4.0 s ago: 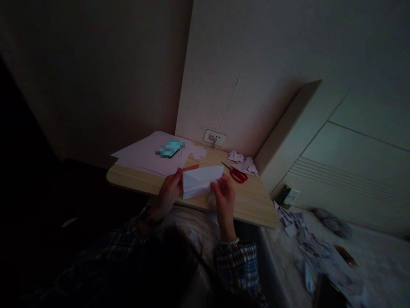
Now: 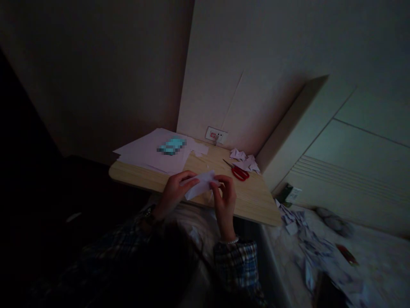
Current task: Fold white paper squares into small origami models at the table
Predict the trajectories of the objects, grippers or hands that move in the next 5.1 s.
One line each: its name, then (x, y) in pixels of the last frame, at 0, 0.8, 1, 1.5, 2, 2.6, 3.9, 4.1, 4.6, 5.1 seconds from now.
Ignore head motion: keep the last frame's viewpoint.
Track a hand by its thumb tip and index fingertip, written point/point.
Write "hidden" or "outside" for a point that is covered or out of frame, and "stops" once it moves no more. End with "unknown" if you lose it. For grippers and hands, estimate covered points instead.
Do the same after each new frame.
white origami paper square: (201, 185) (198, 182) (197, 183) (196, 184) (194, 185) (197, 184) (208, 185) (207, 185) (208, 191) (202, 184)
left hand: (200, 180)/(198, 180) (198, 178)/(193, 177) (198, 178)/(194, 177) (199, 180)/(196, 181) (203, 183)/(201, 185) (199, 179)/(197, 181) (202, 185)/(203, 184) (203, 185)/(203, 184) (203, 186)/(202, 188) (201, 182)/(203, 183)
right hand: (213, 183)/(215, 179) (208, 184)/(207, 180) (208, 184)/(205, 182) (204, 186)/(202, 189) (204, 187)/(201, 190) (208, 185)/(205, 189) (217, 180)/(215, 188) (215, 181)/(214, 190) (211, 183)/(212, 194) (209, 183)/(207, 183)

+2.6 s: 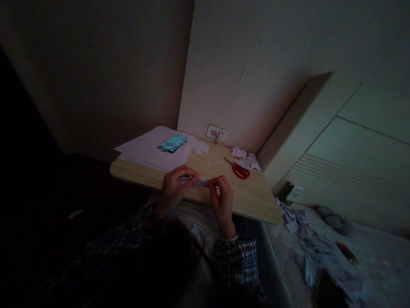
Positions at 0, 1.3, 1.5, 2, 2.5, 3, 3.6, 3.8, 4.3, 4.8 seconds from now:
white origami paper square: (198, 181) (208, 182) (208, 183) (208, 189) (203, 182) (199, 181) (201, 176) (202, 177) (200, 173) (201, 171)
left hand: (199, 177)/(197, 179) (203, 183)/(204, 182) (203, 183)/(204, 182) (204, 184)/(203, 186) (201, 180)/(203, 181) (197, 175)/(199, 171) (204, 180)/(202, 178) (203, 179)/(201, 180) (202, 177)/(198, 174) (199, 175)/(197, 167)
right hand: (209, 183)/(205, 187) (218, 177)/(215, 186) (216, 179)/(215, 188) (211, 181)/(212, 191) (209, 181)/(207, 181) (208, 185)/(207, 175) (213, 178)/(210, 189) (214, 178)/(211, 183) (211, 186)/(207, 181) (213, 183)/(212, 184)

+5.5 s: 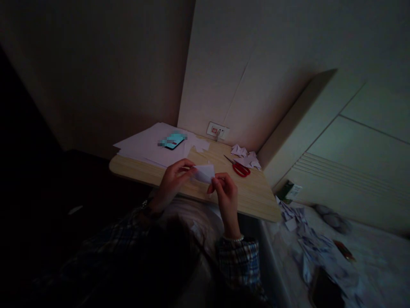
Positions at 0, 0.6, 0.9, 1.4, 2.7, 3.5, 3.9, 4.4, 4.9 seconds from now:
white origami paper square: (204, 173) (203, 175) (204, 180) (203, 179) (204, 179) (202, 181) (200, 186) stops
left hand: (198, 169)/(195, 170) (199, 171)/(198, 172) (200, 174)/(203, 173) (200, 174)/(201, 174) (206, 177)/(198, 176) (204, 177)/(200, 181) (203, 177)/(202, 180) (203, 173)/(199, 173) (201, 171)/(200, 172)

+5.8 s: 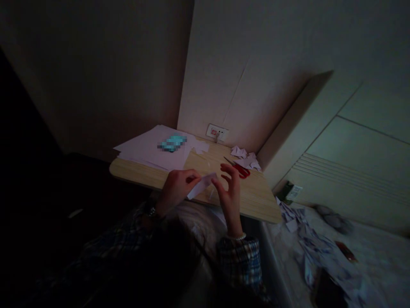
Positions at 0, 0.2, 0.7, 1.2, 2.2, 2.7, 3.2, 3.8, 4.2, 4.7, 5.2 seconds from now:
white origami paper square: (201, 186) (204, 183) (204, 181) (212, 176) (204, 181) (204, 166) (204, 169) (200, 164) (206, 165) (205, 166) (197, 162)
left hand: (202, 179)/(202, 182) (202, 181)/(203, 184) (201, 176)/(199, 178) (209, 182)/(205, 178) (201, 176)/(202, 176) (200, 172)/(190, 154) (201, 169)/(202, 174) (197, 166)/(199, 171) (203, 171)/(203, 175) (201, 170)/(199, 172) (193, 166)/(193, 167)
right hand: (213, 178)/(219, 168) (206, 180)/(204, 178) (224, 176)/(224, 173) (215, 175)/(216, 183) (210, 179)/(210, 183) (210, 177)/(208, 177) (204, 180)/(198, 180) (203, 180)/(202, 179) (209, 176)/(209, 179) (206, 176)/(206, 182) (210, 179)/(211, 174)

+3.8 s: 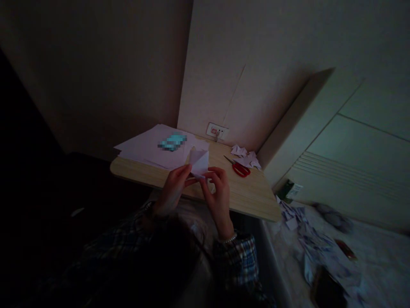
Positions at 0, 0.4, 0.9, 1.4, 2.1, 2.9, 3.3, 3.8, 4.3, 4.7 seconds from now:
white origami paper square: (199, 163) (205, 164) (204, 165) (196, 162) (205, 171) (203, 185) (201, 190) (200, 193) (204, 192) (208, 190)
left hand: (196, 165)/(199, 170) (202, 171)/(202, 174) (199, 170)/(198, 172) (192, 166)/(192, 167) (199, 172)/(198, 171) (204, 176)/(203, 175) (206, 178)/(203, 180) (206, 177)/(203, 182) (211, 177)/(208, 176) (213, 180)/(216, 181)
right hand: (202, 179)/(201, 179) (208, 176)/(208, 178) (205, 176)/(205, 182) (209, 178)/(210, 173) (214, 179)/(213, 182) (214, 177)/(213, 183) (210, 179)/(209, 184) (206, 181)/(207, 184) (211, 180)/(211, 185) (217, 178)/(220, 180)

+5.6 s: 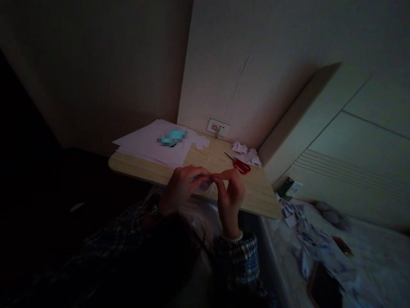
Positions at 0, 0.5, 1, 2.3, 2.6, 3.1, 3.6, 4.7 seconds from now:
white origami paper square: (206, 184) (205, 178) (205, 160) (209, 165) (206, 164) (205, 161) (198, 156) (208, 165)
left hand: (210, 177)/(213, 179) (204, 174)/(208, 176) (204, 164)/(201, 169) (203, 168)/(197, 171) (200, 165)/(196, 168) (200, 166)/(194, 169) (195, 163)/(188, 167) (204, 172)/(206, 168)
right hand: (215, 176)/(215, 181) (212, 176)/(209, 178) (210, 181)/(203, 178) (206, 172)/(204, 181) (204, 171)/(200, 185) (201, 171)/(196, 182) (194, 175)/(191, 183) (212, 172)/(213, 171)

